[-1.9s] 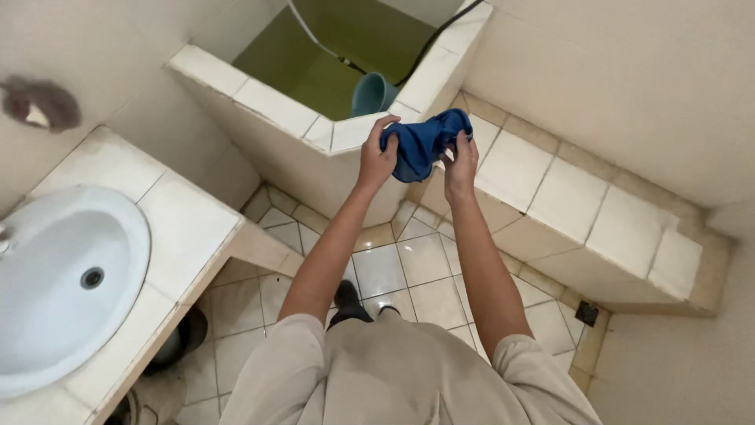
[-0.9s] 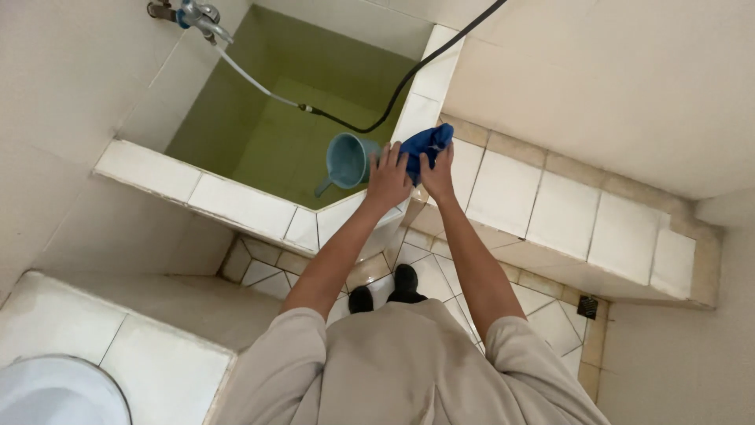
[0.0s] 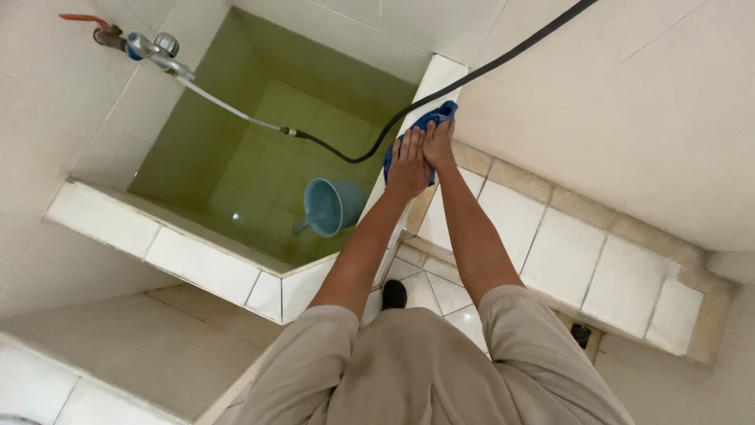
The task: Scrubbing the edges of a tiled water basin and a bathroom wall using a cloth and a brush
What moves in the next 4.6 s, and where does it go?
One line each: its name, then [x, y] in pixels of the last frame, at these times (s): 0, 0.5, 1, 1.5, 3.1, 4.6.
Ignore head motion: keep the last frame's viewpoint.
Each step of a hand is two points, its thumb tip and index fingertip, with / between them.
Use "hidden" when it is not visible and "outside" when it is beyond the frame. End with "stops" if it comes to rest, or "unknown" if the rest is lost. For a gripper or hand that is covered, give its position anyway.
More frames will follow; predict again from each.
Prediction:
blue cloth: [421, 133] [416, 179] [427, 183] [440, 135] [426, 167] [443, 162]
left hand: [427, 161]/[424, 131] [425, 213]/[420, 185] [419, 231]/[423, 207] [445, 185]/[442, 162] unknown
right hand: [431, 116]/[449, 111] [422, 169]/[439, 161] [416, 187]/[430, 168] [433, 139]/[448, 117] [415, 175]/[423, 153] [429, 180]/[435, 154]

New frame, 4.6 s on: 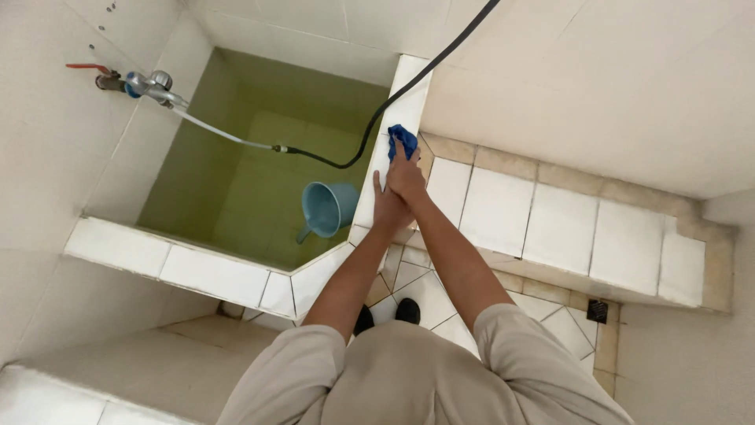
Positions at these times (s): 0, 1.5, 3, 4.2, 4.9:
blue cloth: [402, 144] [412, 96] [401, 145] [403, 167] [398, 170]
right hand: [392, 162]/[394, 139] [403, 110]/[412, 95] [393, 158]/[401, 138] [392, 181]/[400, 163] [393, 164]/[398, 149]

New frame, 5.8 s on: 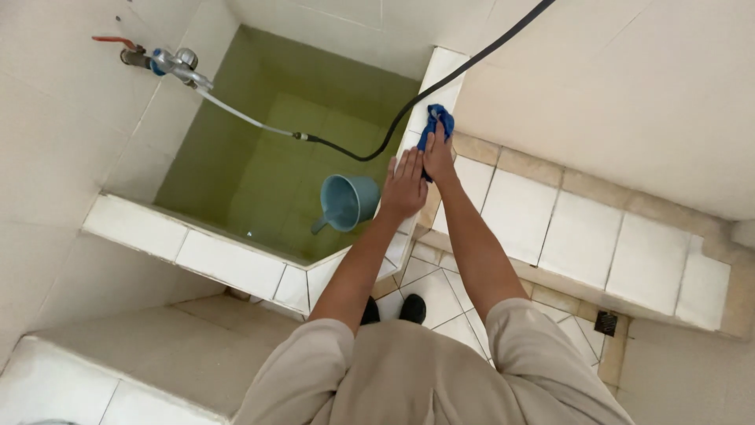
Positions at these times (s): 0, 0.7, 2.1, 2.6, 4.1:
blue cloth: [435, 132] [425, 171] [417, 157] [409, 178] [422, 132]
left hand: [425, 179]/[423, 151] [418, 191]/[422, 175] [417, 163]/[417, 140] [406, 184]/[407, 162] [420, 144]/[417, 121]
right hand: [431, 130]/[438, 116] [418, 176]/[441, 156] [421, 158]/[434, 140] [410, 180]/[422, 159] [426, 139]/[439, 119]

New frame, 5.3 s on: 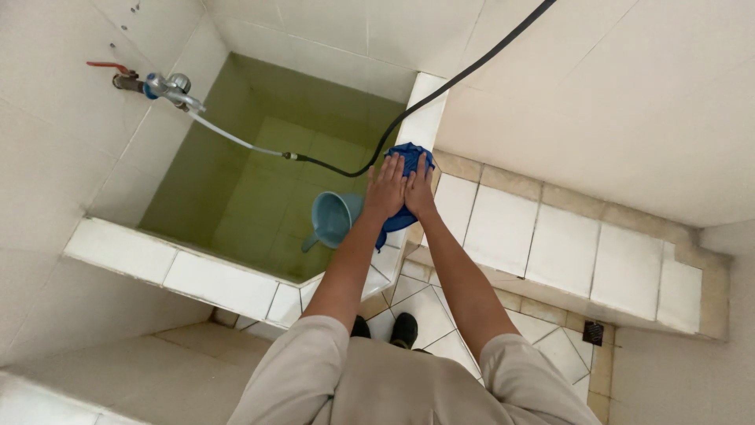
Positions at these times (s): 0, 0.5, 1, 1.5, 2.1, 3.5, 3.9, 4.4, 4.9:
blue cloth: [407, 172] [414, 148] [412, 154] [403, 179] [409, 167] [396, 203] [392, 203] [400, 171] [408, 140]
left hand: [405, 177]/[404, 155] [413, 151]/[411, 132] [407, 182]/[409, 155] [401, 213]/[401, 184] [407, 179]/[408, 156] [395, 228]/[396, 203] [391, 219]/[393, 194] [399, 179]/[402, 157] [408, 150]/[410, 128]
right hand: [411, 170]/[424, 148] [419, 142]/[431, 121] [415, 153]/[424, 132] [407, 186]/[415, 166] [415, 166]/[427, 145] [401, 213]/[408, 190] [400, 203]/[409, 180] [409, 166]/[421, 145] [418, 137]/[432, 117]

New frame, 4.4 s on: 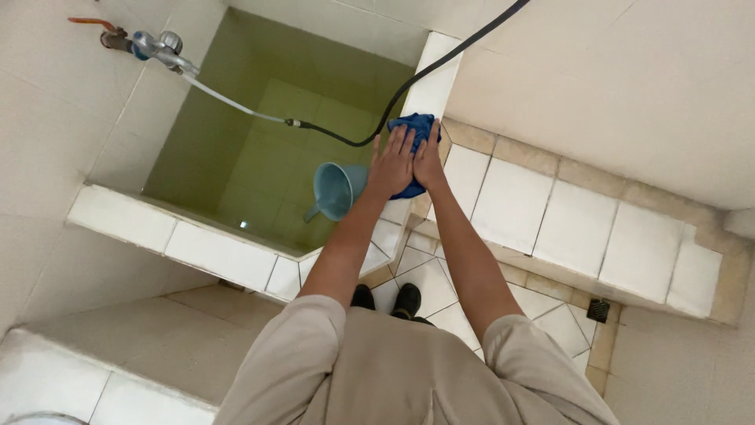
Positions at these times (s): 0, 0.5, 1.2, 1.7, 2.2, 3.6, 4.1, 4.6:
blue cloth: [413, 142] [422, 108] [422, 129] [413, 156] [411, 154] [433, 107] [420, 147] [410, 168]
left hand: [412, 150]/[415, 127] [422, 119]/[426, 95] [415, 157]/[417, 131] [405, 189]/[407, 162] [407, 173]/[409, 147] [425, 129]/[424, 106] [410, 175]/[410, 151] [412, 189]/[405, 176]
right hand: [422, 137]/[436, 114] [434, 105]/[449, 83] [426, 139]/[435, 118] [416, 171]/[425, 149] [419, 155]/[430, 131] [435, 116]/[445, 96] [421, 159]/[431, 138] [415, 175]/[422, 161]

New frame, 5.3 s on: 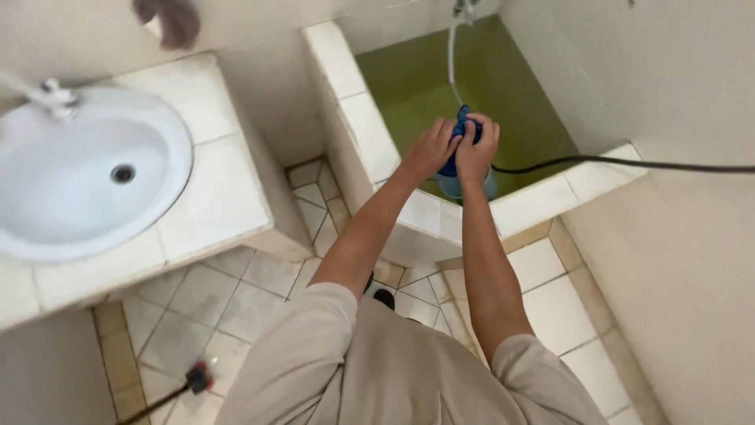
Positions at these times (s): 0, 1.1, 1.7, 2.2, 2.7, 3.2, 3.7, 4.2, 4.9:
blue cloth: [458, 144] outside outside outside outside outside outside outside outside
left hand: [462, 132]/[457, 114] outside outside outside outside outside outside outside outside
right hand: [470, 117]/[468, 111] outside outside outside outside outside outside outside outside

